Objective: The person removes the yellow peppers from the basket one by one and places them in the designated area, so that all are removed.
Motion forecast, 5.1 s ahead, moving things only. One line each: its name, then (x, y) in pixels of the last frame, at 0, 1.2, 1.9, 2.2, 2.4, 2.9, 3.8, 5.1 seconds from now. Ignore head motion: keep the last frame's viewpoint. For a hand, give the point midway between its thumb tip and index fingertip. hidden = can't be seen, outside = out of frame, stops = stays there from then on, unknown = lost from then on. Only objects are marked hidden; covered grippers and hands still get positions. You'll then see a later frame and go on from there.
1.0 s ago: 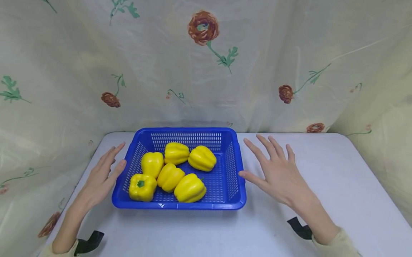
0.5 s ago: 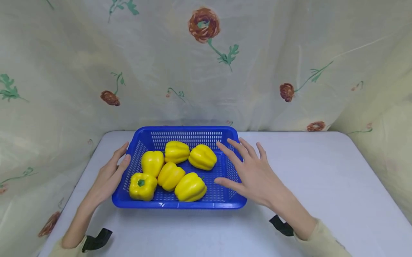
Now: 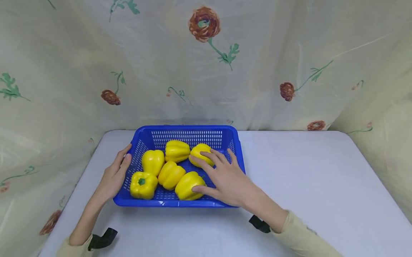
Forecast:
yellow bell pepper: (191, 186) (195, 184) (200, 183) (202, 182) (202, 182) (207, 175) (239, 136) (245, 143)
right hand: (197, 168) (196, 185) (198, 185) (200, 184) (202, 184) (207, 178) (239, 140) (244, 141)

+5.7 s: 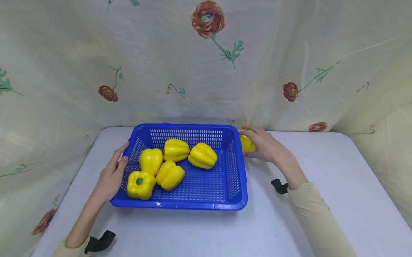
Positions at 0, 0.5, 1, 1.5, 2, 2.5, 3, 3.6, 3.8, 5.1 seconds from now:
yellow bell pepper: (203, 156) (203, 156) (203, 156) (203, 156) (203, 156) (202, 157) (203, 156) (219, 143) (225, 139) (271, 137)
right hand: (245, 143) (243, 138) (224, 146) (212, 156) (207, 155) (204, 157) (204, 158) (218, 145) (224, 142) (268, 137)

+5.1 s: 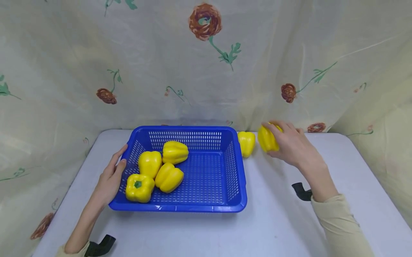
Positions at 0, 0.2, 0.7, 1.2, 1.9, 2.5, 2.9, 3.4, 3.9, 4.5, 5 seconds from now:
right hand: (267, 138) (266, 140) (262, 143) (262, 143) (260, 142) (259, 140) (238, 138) (201, 161) (184, 181) (187, 179) (182, 179)

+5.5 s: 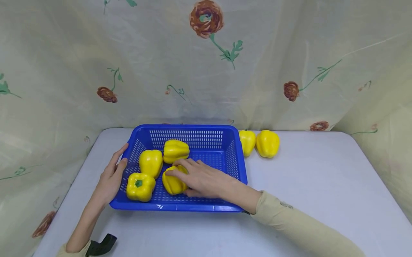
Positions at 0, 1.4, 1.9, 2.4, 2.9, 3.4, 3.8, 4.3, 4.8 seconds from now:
yellow bell pepper: (175, 180) (232, 151) (280, 136) (294, 137) (289, 143) stops
right hand: (182, 179) (233, 154) (276, 140) (290, 138) (284, 143) (284, 143) (285, 144) (278, 141) (251, 133)

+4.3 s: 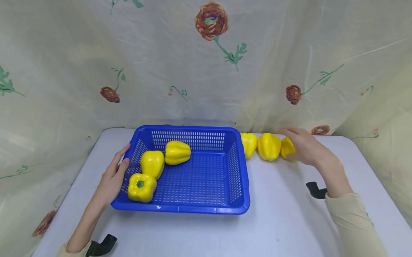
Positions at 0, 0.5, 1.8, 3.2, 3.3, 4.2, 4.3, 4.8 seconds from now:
yellow bell pepper: (178, 153) (178, 153) (177, 153) (178, 155) (179, 155) (190, 149) (194, 148) (218, 146)
right hand: (279, 144) (253, 135) (183, 146) (184, 153) (185, 154) (193, 152) (197, 150) (219, 149)

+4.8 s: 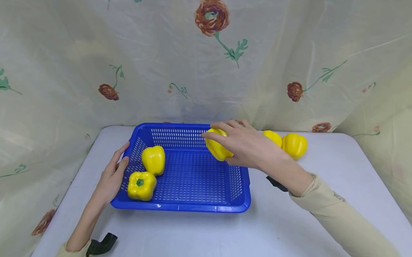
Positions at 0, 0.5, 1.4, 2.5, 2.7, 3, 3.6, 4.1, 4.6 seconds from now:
yellow bell pepper: (219, 144) (245, 141) (257, 162) (255, 169) stops
right hand: (219, 147) (244, 143) (254, 162) (249, 167) (250, 166) (253, 163) (230, 150) (193, 152) (170, 160)

